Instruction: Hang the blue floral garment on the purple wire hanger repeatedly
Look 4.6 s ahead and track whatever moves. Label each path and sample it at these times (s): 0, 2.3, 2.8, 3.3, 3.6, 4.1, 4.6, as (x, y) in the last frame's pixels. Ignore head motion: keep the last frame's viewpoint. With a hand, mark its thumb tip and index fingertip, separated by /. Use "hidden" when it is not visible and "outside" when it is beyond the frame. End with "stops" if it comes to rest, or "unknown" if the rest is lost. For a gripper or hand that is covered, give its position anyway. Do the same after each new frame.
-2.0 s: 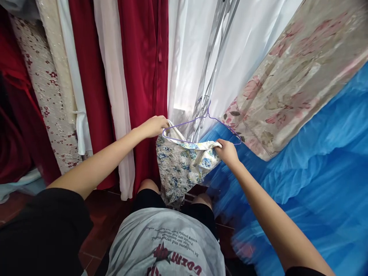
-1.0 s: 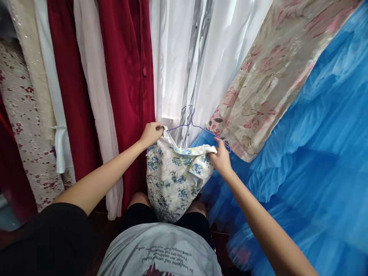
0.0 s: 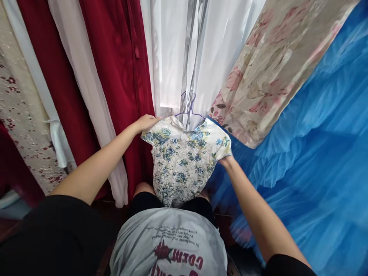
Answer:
blue floral garment: (183, 157) (169, 159) (177, 155) (169, 156) (172, 156) (176, 157) (178, 152)

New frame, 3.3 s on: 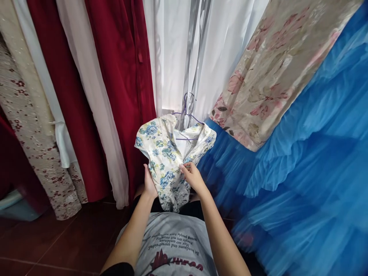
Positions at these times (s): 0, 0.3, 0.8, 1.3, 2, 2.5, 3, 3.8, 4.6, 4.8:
blue floral garment: (171, 157) (174, 157) (178, 158) (180, 153) (183, 158) (180, 162) (179, 162) (182, 164) (199, 175) (202, 167)
right hand: (181, 166)/(183, 168) (178, 165)/(180, 169) (188, 173)/(189, 179) (185, 174)/(190, 172) (188, 181)/(194, 185) (185, 122)/(185, 130) (187, 126)/(188, 130) (191, 156)/(194, 161) (220, 144)/(219, 147) (225, 131)/(225, 134)

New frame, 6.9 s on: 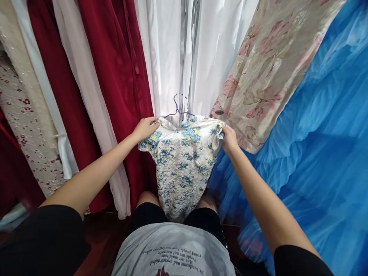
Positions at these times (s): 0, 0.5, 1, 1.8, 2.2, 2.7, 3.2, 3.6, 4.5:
blue floral garment: (183, 161) (136, 196) (180, 164) (183, 166) (182, 165) (183, 163) (183, 165) (188, 161) (185, 168)
purple wire hanger: (179, 116) (141, 144) (195, 121) (184, 127) stops
left hand: (159, 125)/(158, 127) (167, 136)/(163, 138) unknown
right hand: (220, 123)/(217, 127) (183, 149)/(178, 145) (217, 141)/(214, 145) (212, 128)/(213, 133) (192, 163)/(190, 167) (179, 181)/(179, 184) (188, 183)/(191, 189) (185, 185)/(189, 190) (193, 132)/(194, 135)

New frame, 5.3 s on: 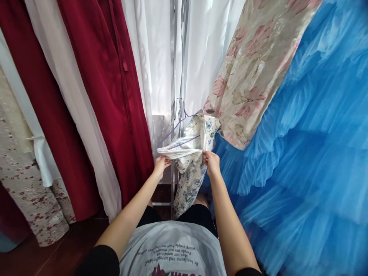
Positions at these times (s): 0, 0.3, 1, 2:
blue floral garment: (193, 159) (196, 162) (194, 169) (174, 171)
left hand: (168, 155)/(169, 158) (183, 154)/(183, 158) (197, 150)/(196, 155) (149, 152)/(145, 152)

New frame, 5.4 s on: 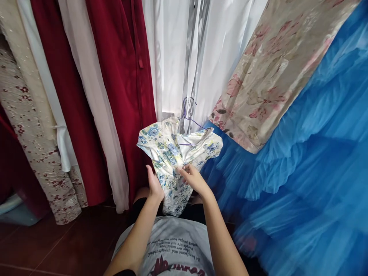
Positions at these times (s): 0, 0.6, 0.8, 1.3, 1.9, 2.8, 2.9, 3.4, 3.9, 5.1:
blue floral garment: (177, 159) (181, 161) (184, 157) (182, 161) (181, 166) (180, 166) (180, 173) (191, 194) (203, 186) (187, 162)
right hand: (179, 168)/(183, 171) (190, 169)/(188, 177) (195, 170)/(194, 177) (186, 175)/(190, 179) (190, 152)/(189, 158) (183, 153)/(184, 159) (188, 157)/(187, 162) (194, 171)/(195, 177) (212, 162)/(207, 167) (206, 134)/(204, 133)

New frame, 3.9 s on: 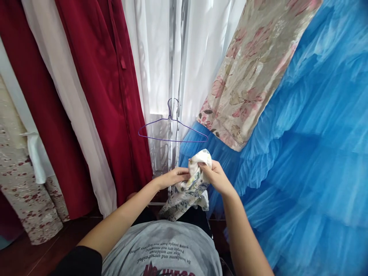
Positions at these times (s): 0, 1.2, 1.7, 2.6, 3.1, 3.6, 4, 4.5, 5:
blue floral garment: (190, 188) (176, 164) (170, 159) (174, 159) (117, 209) (170, 162) (165, 166) (170, 167) (169, 168)
purple wire hanger: (173, 129) (173, 129) (168, 125) (166, 114) (130, 156) (188, 119) (177, 128) stops
left hand: (194, 176)/(195, 177) (142, 156)/(139, 157) (137, 126)/(140, 123) (152, 124)/(150, 127) (153, 129)/(165, 138) unknown
right hand: (198, 163)/(193, 168) (193, 135)/(191, 134) (193, 133)/(190, 132) (208, 118)/(206, 126) (168, 172)/(165, 144) (202, 141)/(208, 127) (198, 146)/(200, 128) (176, 179)/(177, 186) (179, 174)/(182, 175)

